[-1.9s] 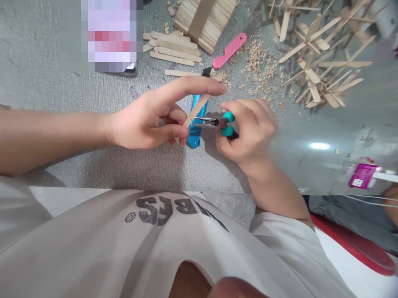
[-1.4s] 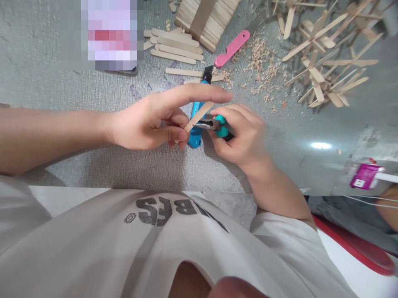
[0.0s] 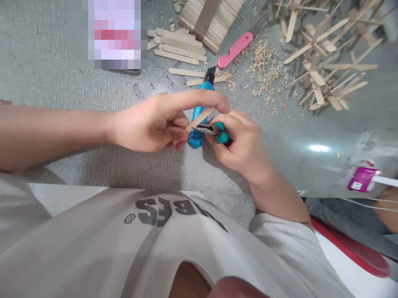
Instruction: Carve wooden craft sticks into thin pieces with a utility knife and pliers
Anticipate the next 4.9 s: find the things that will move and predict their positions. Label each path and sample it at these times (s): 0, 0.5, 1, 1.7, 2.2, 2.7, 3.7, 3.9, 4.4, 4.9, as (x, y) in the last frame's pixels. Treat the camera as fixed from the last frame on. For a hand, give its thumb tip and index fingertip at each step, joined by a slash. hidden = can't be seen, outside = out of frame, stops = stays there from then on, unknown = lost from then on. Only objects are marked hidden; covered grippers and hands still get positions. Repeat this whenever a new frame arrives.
wooden craft stick: (196, 123) (194, 123) (194, 123) (194, 129) (199, 119) (195, 115) (189, 119) (189, 119) (185, 127) (188, 143)
needle-nose pliers with teal handles: (215, 131) (211, 134) (211, 136) (238, 114) (219, 124) (215, 124) (210, 127) (211, 127) (210, 130) (212, 133)
left hand: (175, 147)/(228, 118) (173, 136)/(220, 120) (170, 139)/(217, 121) (186, 147)/(229, 116) (199, 149)/(228, 90) (192, 136)/(219, 84) (170, 135)/(213, 87) (177, 139)/(214, 91) (208, 112)/(188, 112) (211, 130)/(187, 128)
right hand: (208, 134)/(208, 131) (207, 141)/(205, 132) (207, 143)/(210, 141) (224, 120)/(227, 116) (209, 128)/(210, 120) (208, 130)/(207, 116) (204, 132)/(205, 127) (207, 133)/(208, 128) (209, 137)/(206, 130) (208, 131)/(207, 127)

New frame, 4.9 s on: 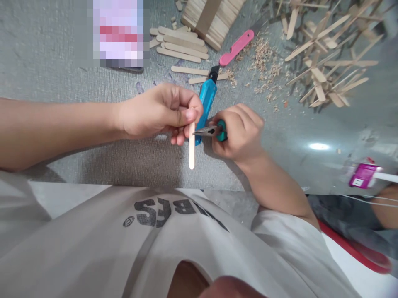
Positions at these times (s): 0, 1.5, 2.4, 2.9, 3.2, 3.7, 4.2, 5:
wooden craft stick: (192, 139) (202, 126) (187, 130) (186, 130) (187, 130) (194, 137) (228, 103) (222, 119)
needle-nose pliers with teal handles: (215, 131) (218, 124) (209, 130) (208, 130) (211, 130) (217, 130) (226, 119) (224, 117)
left hand: (217, 125)/(191, 124) (225, 113)/(193, 107) (190, 117)/(184, 117) (189, 112)/(183, 115) (207, 121)/(186, 117) (218, 122)/(188, 122) (220, 128)/(191, 120) (211, 106)/(193, 114)
right hand: (211, 128)/(210, 125) (210, 130)/(207, 117) (215, 137)/(206, 128) (214, 138)/(209, 132) (214, 137)/(212, 133) (213, 131)/(216, 131) (221, 126)/(221, 121) (220, 127)/(216, 118)

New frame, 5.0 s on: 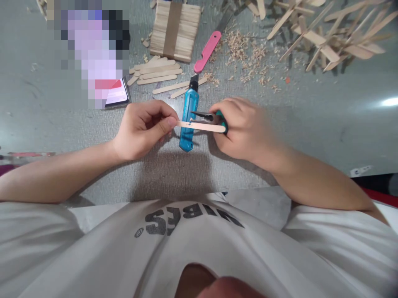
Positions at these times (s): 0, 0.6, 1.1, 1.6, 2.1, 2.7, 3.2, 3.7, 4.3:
wooden craft stick: (199, 127) (191, 143) (184, 149) (183, 144) (181, 144) (184, 145) (197, 118) (199, 129) (198, 143)
needle-nose pliers with teal handles: (215, 118) (210, 129) (207, 136) (203, 130) (204, 135) (205, 136) (222, 115) (214, 126) (213, 131)
left hand: (184, 120)/(174, 129) (190, 125)/(173, 130) (193, 129)/(169, 130) (177, 123)/(165, 124) (177, 126)/(163, 126) (182, 128)/(168, 129) (191, 129)/(173, 136) (181, 127)/(180, 135) (184, 138)/(179, 144)
right hand: (215, 128)/(208, 121) (211, 138)/(204, 130) (209, 142)/(198, 134) (208, 135)/(201, 128) (207, 141)/(198, 135) (205, 142)/(203, 138) (216, 124)/(215, 117) (214, 135)/(205, 128) (207, 139)/(205, 133)

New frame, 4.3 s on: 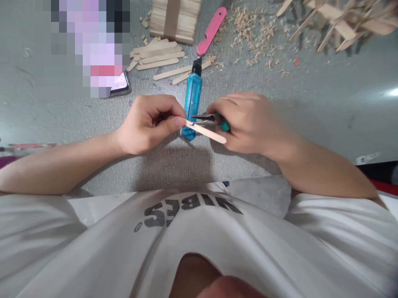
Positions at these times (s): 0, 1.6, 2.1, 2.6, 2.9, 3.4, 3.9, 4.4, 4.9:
wooden craft stick: (202, 130) (200, 128) (202, 131) (203, 140) (200, 114) (203, 135) (202, 139) (204, 132) (203, 127)
needle-nose pliers with teal handles: (217, 119) (216, 122) (218, 123) (223, 114) (226, 109) (225, 113) (220, 122) (221, 121) (221, 114)
left hand: (188, 124)/(182, 131) (182, 122)/(173, 132) (190, 129)/(180, 136) (193, 136)/(185, 137) (190, 117)/(173, 132) (189, 131)/(194, 127) (193, 130)/(194, 133) (186, 131)/(194, 129) (188, 130)/(191, 124)
right hand: (210, 128)/(208, 122) (211, 128)/(212, 126) (205, 129)/(217, 127) unknown

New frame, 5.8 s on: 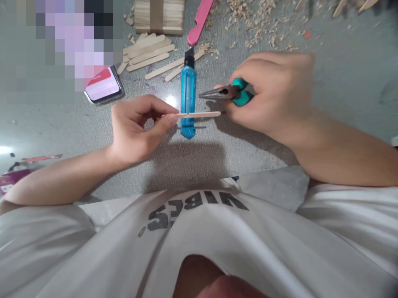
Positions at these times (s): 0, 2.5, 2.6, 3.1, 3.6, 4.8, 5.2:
wooden craft stick: (195, 115) (190, 147) (189, 148) (183, 136) (184, 113) (190, 117) (190, 118)
needle-nose pliers with teal handles: (231, 93) (218, 126) (217, 128) (217, 129) (214, 120) (216, 116) (218, 108)
left hand: (187, 117)/(180, 118) (188, 135)/(187, 137) (185, 137)/(189, 140) (187, 134)/(196, 101) (191, 130)/(185, 141) (188, 135)/(178, 147) (186, 135)/(176, 146)
right hand: (220, 91)/(233, 96) (211, 129)/(220, 126) (213, 133)/(221, 129) (210, 135)/(223, 132) (199, 125)/(216, 128) (209, 116)/(221, 117) (210, 101)/(221, 103)

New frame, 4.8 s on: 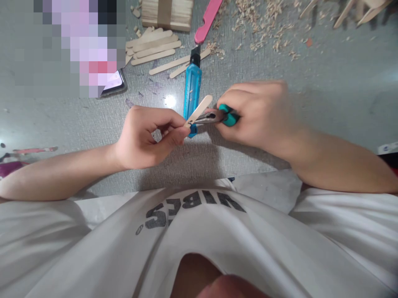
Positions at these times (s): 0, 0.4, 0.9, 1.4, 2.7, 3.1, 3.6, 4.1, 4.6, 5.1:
wooden craft stick: (195, 114) (194, 116) (190, 117) (190, 110) (183, 113) (182, 116) (180, 126) (182, 128) (182, 132) (197, 124)
needle-nose pliers with teal handles: (218, 116) (220, 108) (222, 101) (220, 106) (213, 111) (211, 114) (213, 116) (212, 116) (211, 119) (218, 113)
left hand: (192, 133)/(181, 144) (189, 133)/(179, 143) (185, 135)/(176, 141) (201, 127)/(186, 134) (206, 124)/(186, 134) (199, 130)/(183, 138) (197, 98)/(172, 113) (192, 98)/(168, 114) (190, 114)/(171, 126) (197, 109)/(174, 129)
right hand: (212, 115)/(223, 117) (213, 101)/(224, 104) (222, 94)/(231, 100) (214, 109)/(214, 103) (206, 115)/(209, 114) (203, 116)/(208, 117) (212, 119)/(212, 117) (209, 119)/(211, 117) (212, 121)/(211, 118) (215, 116)/(220, 117)

